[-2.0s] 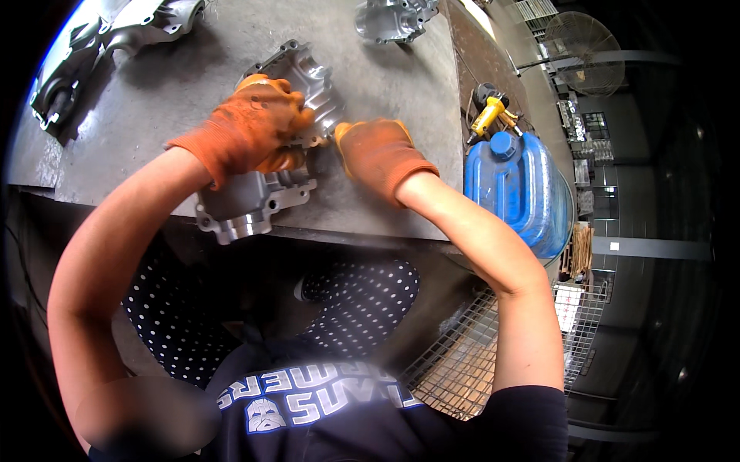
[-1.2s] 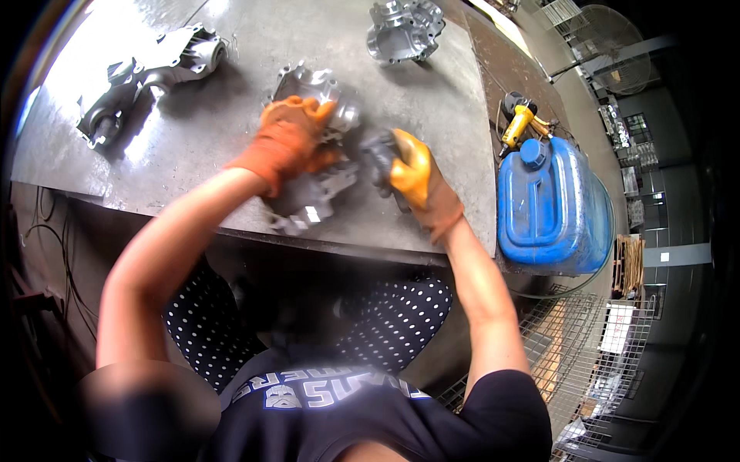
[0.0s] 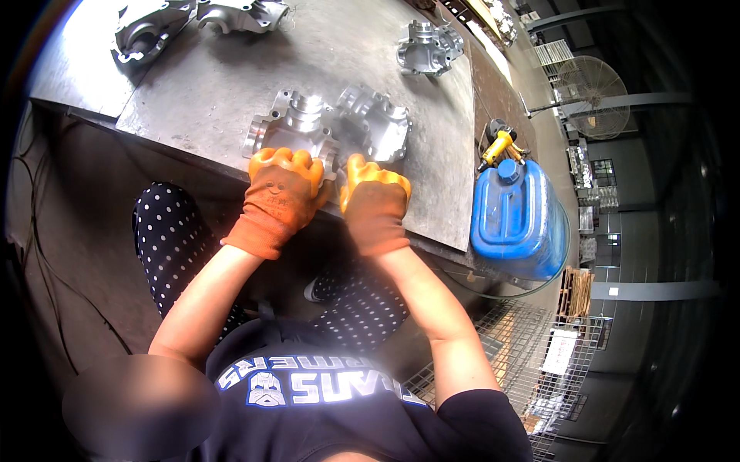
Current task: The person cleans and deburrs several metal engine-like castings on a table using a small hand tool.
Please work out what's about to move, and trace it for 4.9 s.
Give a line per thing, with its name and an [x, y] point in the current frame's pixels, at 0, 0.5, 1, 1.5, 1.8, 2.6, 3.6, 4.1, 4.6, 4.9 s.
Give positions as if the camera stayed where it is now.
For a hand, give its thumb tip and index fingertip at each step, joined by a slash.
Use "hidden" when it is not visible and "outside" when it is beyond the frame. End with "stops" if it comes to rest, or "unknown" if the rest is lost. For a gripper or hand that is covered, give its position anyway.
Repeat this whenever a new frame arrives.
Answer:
silver metal housing half: [294, 134] [293, 132] [290, 133] [289, 132] [294, 85] [352, 74] stops
silver metal housing half: [376, 122] [376, 122] [376, 122] [376, 122] [376, 122] [376, 122] [291, 102] [287, 109] [276, 112] [275, 112]
small deburring hand tool: [341, 173] [338, 171] [326, 175] [312, 179] [421, 108] [400, 170] hidden hidden [307, 153] [304, 163]
left hand: [326, 185]/[311, 175] [329, 189]/[312, 179] [324, 194]/[308, 187] [275, 188]/[275, 167] [294, 129]/[308, 92] [250, 92]/[278, 81] [309, 147]/[302, 121] [295, 161]/[299, 128] [258, 157]/[278, 129] [246, 149]/[278, 126]
right hand: [350, 181]/[359, 174] [356, 177]/[360, 167] [359, 176]/[362, 173] [334, 195]/[326, 184] [415, 119]/[421, 102] [390, 171]/[385, 160] [357, 125]/[361, 110] [347, 144]/[347, 135] [338, 164]/[333, 159] [327, 176]/[327, 164]

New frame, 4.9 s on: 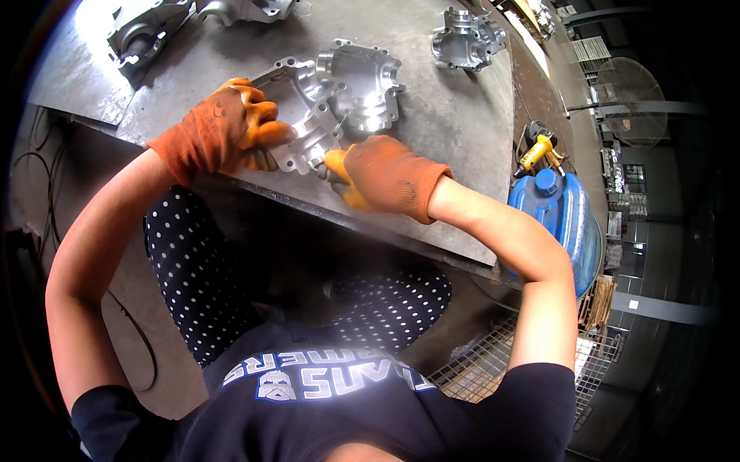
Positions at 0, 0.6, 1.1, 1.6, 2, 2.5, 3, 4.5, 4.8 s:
silver metal housing half: [291, 113] [327, 112] [398, 157] [401, 156] [399, 156] [399, 157] [401, 159] [361, 166] [361, 167]
small deburring hand tool: [324, 170] [414, 182] [434, 183] [433, 189] [431, 189] [430, 190] [431, 193] hidden hidden
left hand: [259, 154]/[293, 131] [356, 169]/[363, 125] [384, 200]/[378, 176] [393, 198]/[380, 184] [395, 197]/[381, 186] [393, 197]/[379, 184] [393, 200]/[382, 187] [312, 184]/[326, 170] [307, 183]/[323, 169]
right hand: [349, 186]/[349, 172] [407, 163]/[391, 159] [436, 200]/[449, 190] [435, 198]/[447, 193] [441, 198]/[447, 194] [442, 198]/[448, 194] [444, 199]/[449, 197] [398, 232]/[400, 220] [397, 233]/[394, 221]

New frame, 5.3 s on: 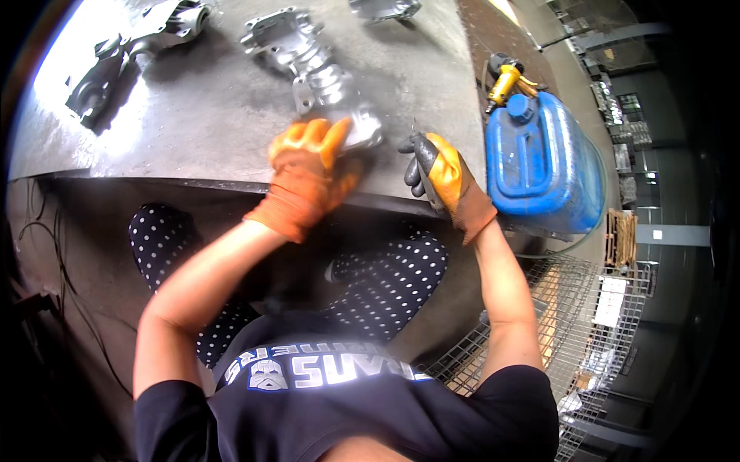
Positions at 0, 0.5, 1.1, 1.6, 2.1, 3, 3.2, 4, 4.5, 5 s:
silver metal housing half: [338, 115] [372, 118] [373, 123] [366, 112] [359, 79] [347, 71] [347, 71] [347, 71] [350, 74] [340, 79]
small deburring hand tool: [425, 171] [414, 127] [411, 143] [409, 156] [404, 112] hidden hidden hidden hidden hidden
left hand: [354, 165]/[348, 126] [355, 163]/[353, 128] [380, 169]/[365, 143] [381, 151]/[378, 92] [337, 114]/[341, 87] [372, 99]/[351, 92] [372, 98]/[353, 91] [371, 97]/[353, 90] [363, 108]/[349, 97] [341, 110]/[334, 90]
right hand: [416, 145]/[404, 155] [432, 149]/[431, 145] [433, 143]/[433, 141] [402, 150]/[397, 155] [402, 117]/[410, 115] [403, 103]/[408, 96] [401, 100]/[406, 94] [389, 104]/[398, 105] [398, 120]/[398, 117] [387, 129]/[389, 126]

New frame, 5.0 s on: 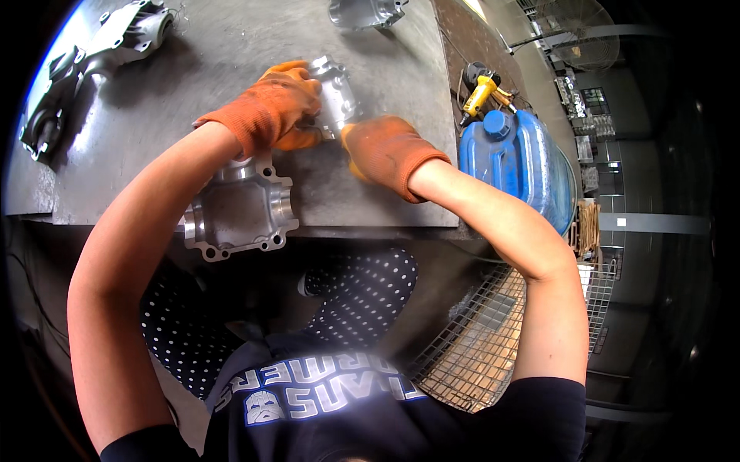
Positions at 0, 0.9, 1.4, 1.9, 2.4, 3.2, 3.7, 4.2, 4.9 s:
silver metal housing half: [239, 210] [237, 197] [256, 196] [287, 80] [266, 59] [202, 10] stops
silver metal housing half: [318, 102] [306, 97] [305, 92] hidden hidden hidden hidden hidden hidden
small deburring hand tool: hidden [286, 215] hidden hidden hidden [423, 5] [442, 9] [417, 107] [390, 207]
silver metal housing half: [367, 10] [367, 10] [367, 10] [367, 10] outside [363, 34] [375, 16] [364, 110] [284, 166]
silver metal housing half: hidden hidden hidden hidden hidden [368, 100] [215, 113] [263, 104] [244, 70]
left hand: [317, 135]/[309, 110] [264, 97]/[285, 78] [212, 249]/[212, 187] [302, 30]/[258, 34] [303, 99]/[307, 88] [317, 138]/[285, 87] [267, 140]/[260, 106] [235, 120]/[250, 104] [326, 214]/[319, 177]
right hand: [363, 152]/[365, 148] [295, 240]/[282, 199] [294, 229]/[289, 206] [353, 67]/[331, 77] [347, 40]/[348, 33] [375, 8]/outside outside [432, 101]/[417, 95] [386, 179]/[370, 189]

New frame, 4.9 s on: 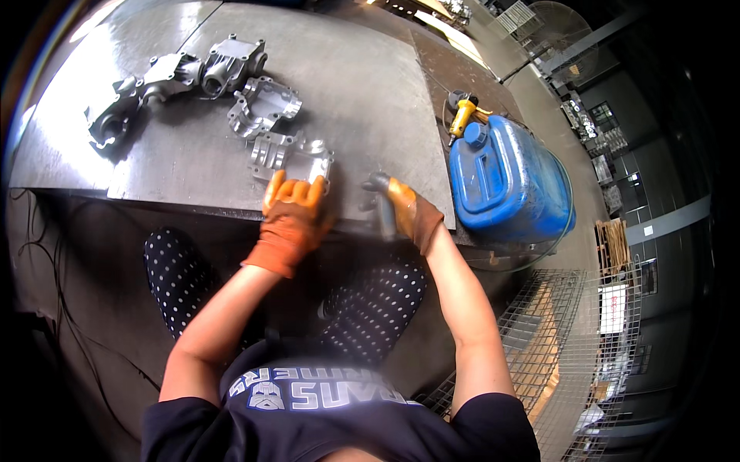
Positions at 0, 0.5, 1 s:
small deburring hand tool: [383, 206] [302, 172] hidden
silver metal housing half: [291, 163] [229, 166] [226, 165]
left hand: [328, 210]/[321, 179] [253, 211]/[242, 176] [267, 205]/[252, 192]
right hand: [375, 180]/[365, 193] [303, 179]/[311, 167] [308, 165]/[306, 159]

